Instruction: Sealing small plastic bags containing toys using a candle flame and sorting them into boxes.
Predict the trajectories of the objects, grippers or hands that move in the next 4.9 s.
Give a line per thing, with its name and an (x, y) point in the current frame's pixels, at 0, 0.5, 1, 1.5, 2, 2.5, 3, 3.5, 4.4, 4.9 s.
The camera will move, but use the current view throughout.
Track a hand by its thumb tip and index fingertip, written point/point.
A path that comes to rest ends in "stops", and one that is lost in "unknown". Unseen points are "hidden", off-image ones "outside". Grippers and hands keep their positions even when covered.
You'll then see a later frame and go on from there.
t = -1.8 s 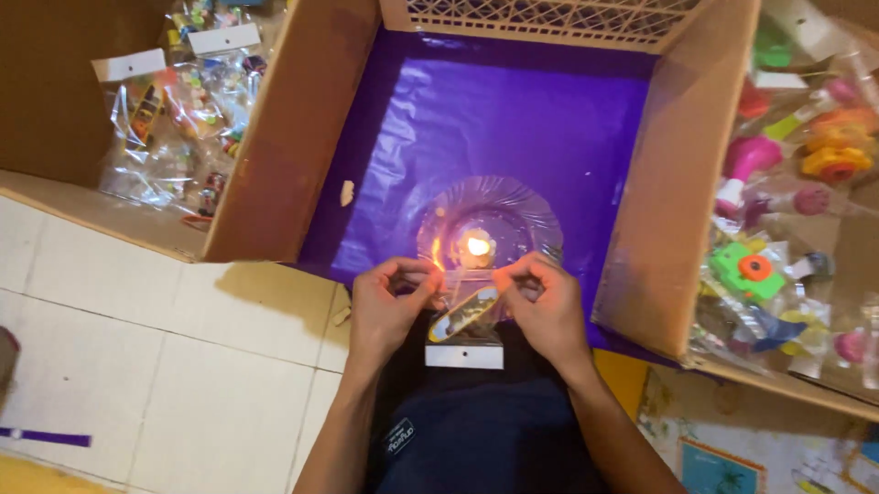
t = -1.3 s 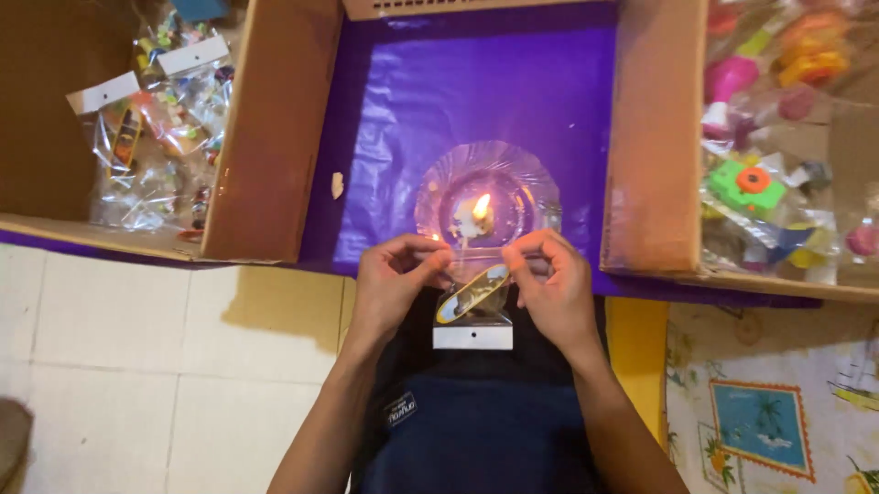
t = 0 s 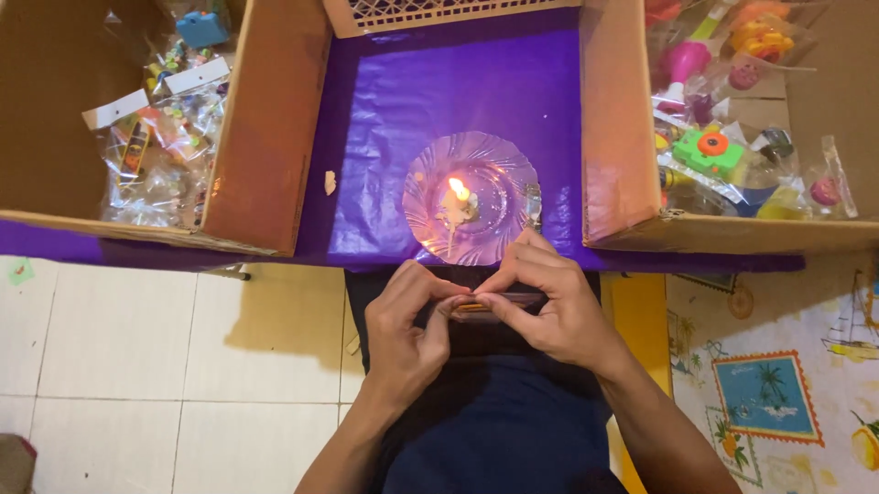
clear plastic bag with toy skateboard and white header: (471, 305) (477, 301) (473, 305) (480, 289) (472, 265) (457, 258) (456, 254) (458, 249) (468, 238) (477, 237)
left hand: (463, 288)/(467, 293) (456, 287)/(463, 294) (456, 270)/(458, 272) (453, 248)/(453, 245) (437, 235)/(430, 213) (416, 236)/(391, 233) (411, 235)/(385, 238) (414, 227)/(387, 232) (427, 214)/(402, 216) (442, 211)/(414, 212)
right hand: (477, 297)/(479, 297) (497, 296)/(499, 293) (505, 278)/(508, 270) (501, 240)/(502, 240) (495, 218)/(496, 218) (470, 213)/(474, 211) (461, 206)/(469, 201) (462, 199)/(472, 195) (488, 191)/(494, 190) (500, 191)/(507, 190)

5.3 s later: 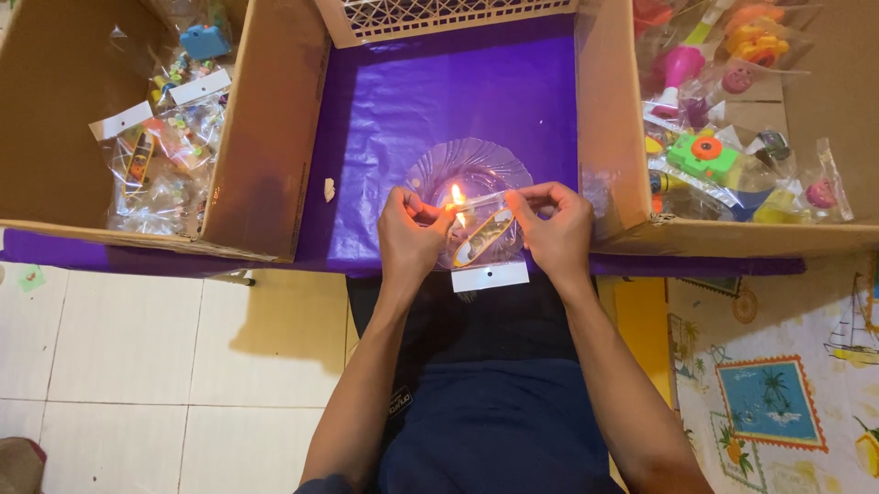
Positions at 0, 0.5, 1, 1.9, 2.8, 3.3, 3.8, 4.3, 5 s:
clear plastic bag with toy skateboard and white header: (485, 242) (487, 253) (481, 249) (463, 245) (449, 254) (446, 267) (464, 287) (476, 305) (471, 306)
left hand: (452, 213)/(421, 214) (463, 218)/(430, 221) (465, 213)/(430, 212) (438, 212)/(404, 217) (406, 232)/(377, 242) (406, 246)/(377, 260) (433, 266)/(420, 247) (445, 273)/(442, 266) (462, 270)/(457, 263)
right hand: (510, 196)/(519, 195) (525, 210)/(532, 214) (520, 212)/(528, 215) (498, 204)/(505, 206) (460, 206)/(469, 207) (457, 219)/(464, 216) (492, 247)/(501, 248) (504, 256)/(503, 265) (478, 267)/(479, 274)

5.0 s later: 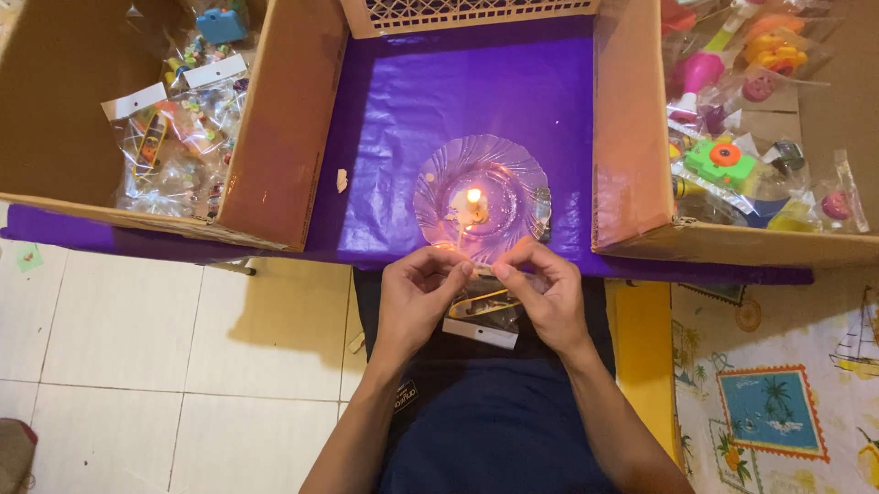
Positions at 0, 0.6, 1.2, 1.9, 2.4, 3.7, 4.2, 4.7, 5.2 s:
clear plastic bag with toy skateboard and white header: (483, 303) (473, 285) (462, 247) (474, 242) (496, 275) (497, 289) (480, 277) (470, 253) (480, 252)
left hand: (475, 268)/(470, 260) (463, 238)/(465, 240) (445, 213)/(449, 216) (463, 211)/(467, 212) (492, 224)/(491, 228) (489, 249)/(494, 242) (479, 228)/(481, 228) (462, 209)/(463, 211) (475, 209)/(475, 214)
right hand: (493, 264)/(493, 272) (492, 232)/(490, 240) (485, 220)/(483, 219) (496, 212)/(495, 212) (524, 234)/(523, 235) (514, 250)/(513, 257) (494, 227)/(494, 230) (482, 208)/(485, 209) (495, 207)/(496, 209)

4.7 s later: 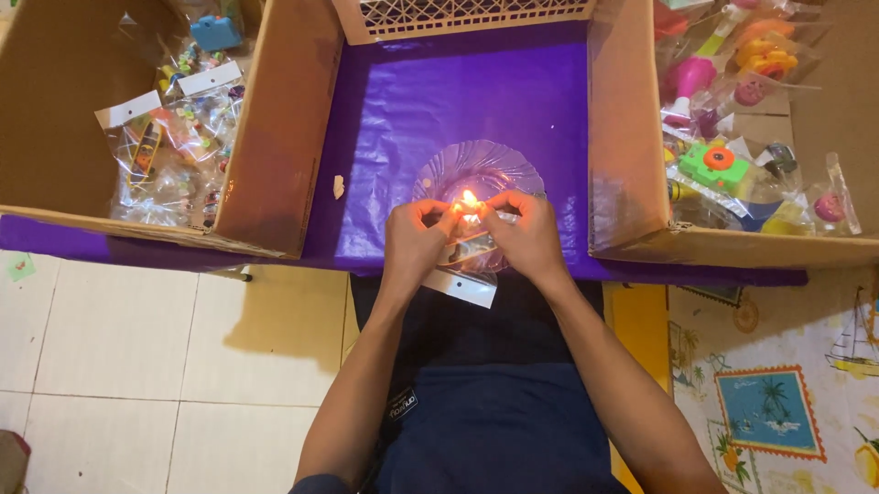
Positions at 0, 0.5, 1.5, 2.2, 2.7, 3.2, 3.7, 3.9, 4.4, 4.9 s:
clear plastic bag with toy skateboard and white header: (468, 255) (478, 254) (500, 308) (498, 328) (499, 328) (493, 333) (494, 328) (488, 317) (485, 286) (480, 271)
left hand: (459, 211)/(461, 213) (472, 212)/(473, 216) (472, 266)/(494, 244) (476, 281)/(486, 273) (474, 284)/(486, 276) (483, 295)/(480, 282) (481, 277)/(478, 273) (474, 263)/(474, 258) (457, 246)/(457, 243) (446, 241)/(445, 239)
right hand: (480, 211)/(482, 212) (492, 210)/(493, 212) (505, 273)/(506, 279) (508, 273)/(508, 282) (503, 274)/(505, 286) (491, 278)/(494, 291) (491, 275)/(493, 288) (500, 270)/(495, 271) (502, 246)/(502, 256) (501, 226)/(499, 230)

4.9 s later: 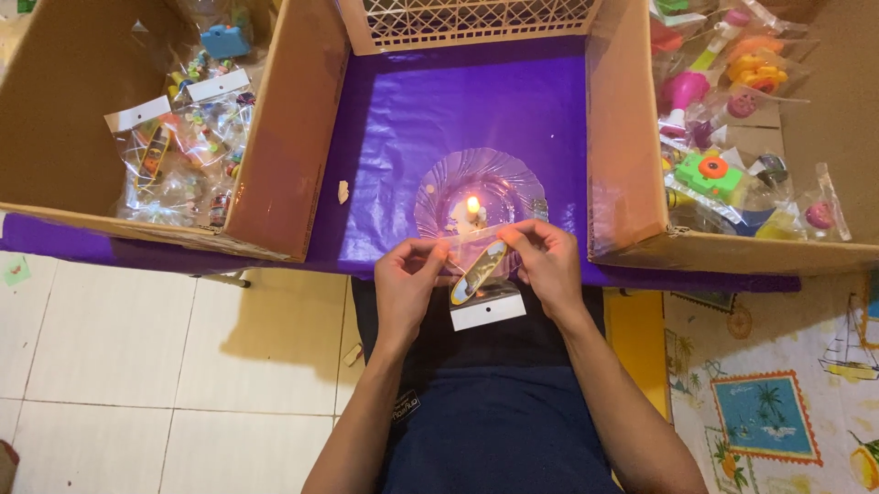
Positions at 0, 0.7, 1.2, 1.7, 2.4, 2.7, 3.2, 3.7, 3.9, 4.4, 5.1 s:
clear plastic bag with toy skateboard and white header: (482, 274) (475, 271) (477, 259) (482, 252) (490, 241) (494, 235) (503, 243) (500, 297) (504, 303) (496, 301) (472, 264)
left hand: (449, 245)/(448, 243) (438, 266)/(442, 274) (436, 255)/(442, 265) (440, 242)/(446, 251) (458, 223)/(460, 229) (465, 220)/(469, 225) (477, 222)/(476, 225) (479, 251)/(478, 253) (491, 258)/(490, 258) (488, 252)/(487, 254) (462, 222)/(462, 222)
right hand: (503, 230)/(501, 234) (476, 225)/(476, 226) (478, 217)/(479, 213) (488, 211)/(486, 210) (502, 199)/(502, 202) (509, 195)/(512, 200) (534, 203)/(533, 207) (542, 264)/(530, 235) (509, 259)/(502, 250) (495, 256)/(497, 245) (488, 224)/(488, 226)

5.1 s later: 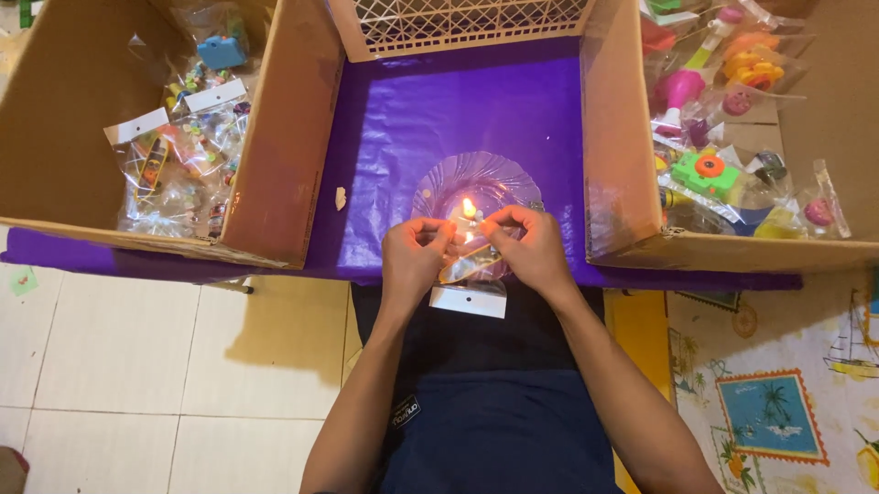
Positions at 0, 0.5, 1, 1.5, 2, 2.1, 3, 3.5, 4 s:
clear plastic bag with toy skateboard and white header: (470, 268) (467, 252) (481, 256) (472, 255) (478, 263) (475, 254) (492, 316) (490, 317) (494, 323)
left hand: (459, 226)/(459, 226) (446, 218)/(448, 221) (466, 219)/(464, 221) (459, 219)/(460, 220) (465, 224)/(465, 226) (464, 218)/(464, 220) (462, 255)/(471, 245) (440, 251)/(462, 240) (463, 275)/(470, 267)
right hand: (486, 228)/(485, 229) (483, 220)/(482, 221) (499, 221)/(497, 223) (490, 219)/(488, 219) (496, 225)/(494, 228) (496, 220)/(493, 221) (504, 263)/(500, 270) (498, 268)/(497, 276) (496, 269)/(496, 280)

